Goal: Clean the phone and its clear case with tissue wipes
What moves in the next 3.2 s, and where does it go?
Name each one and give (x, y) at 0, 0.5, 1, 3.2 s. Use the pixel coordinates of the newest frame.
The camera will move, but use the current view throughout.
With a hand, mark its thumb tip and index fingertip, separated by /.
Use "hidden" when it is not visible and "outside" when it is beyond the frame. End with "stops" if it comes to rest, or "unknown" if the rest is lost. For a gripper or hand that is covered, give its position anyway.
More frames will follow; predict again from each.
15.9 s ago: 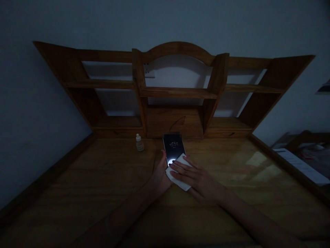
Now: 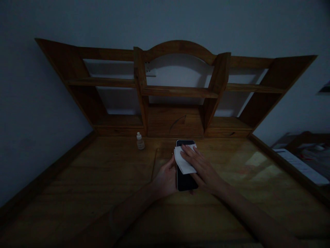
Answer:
white smartphone: (187, 165) (185, 163) (183, 162) (179, 157)
white tissue wipe: (186, 158) (184, 159) (183, 166) (186, 167)
right hand: (189, 170)/(182, 154) (188, 171)/(179, 158) (192, 173)/(178, 168) (192, 176)/(181, 168)

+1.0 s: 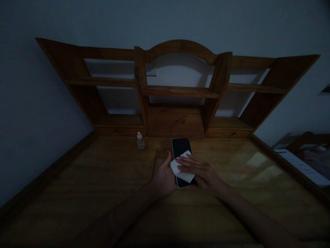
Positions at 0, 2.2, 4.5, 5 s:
white tissue wipe: (183, 166) (187, 167) (185, 165) (180, 172)
right hand: (192, 173)/(178, 169) (193, 176)/(182, 168) (190, 176)/(181, 163) (186, 183)/(174, 174)

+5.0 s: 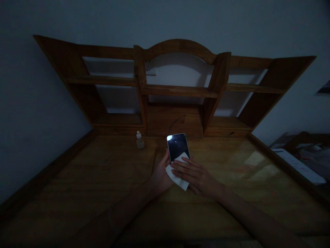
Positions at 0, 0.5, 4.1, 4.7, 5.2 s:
white tissue wipe: (179, 171) (182, 166) (178, 174) (192, 176) (191, 157)
right hand: (185, 182)/(173, 172) (188, 175)/(177, 164) (185, 186)/(170, 177) (202, 179)/(191, 186) (197, 167)/(186, 154)

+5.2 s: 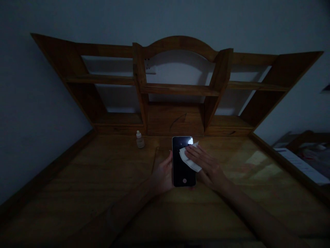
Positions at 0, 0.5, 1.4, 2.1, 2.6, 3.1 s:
white smartphone: (181, 158) (182, 159) (173, 156) (180, 166) (184, 164) (185, 164)
white tissue wipe: (191, 157) (181, 168) (212, 160) (208, 151) (206, 146) (194, 148)
right hand: (198, 167)/(187, 154) (187, 180)/(173, 167) (215, 154)/(208, 161) unknown

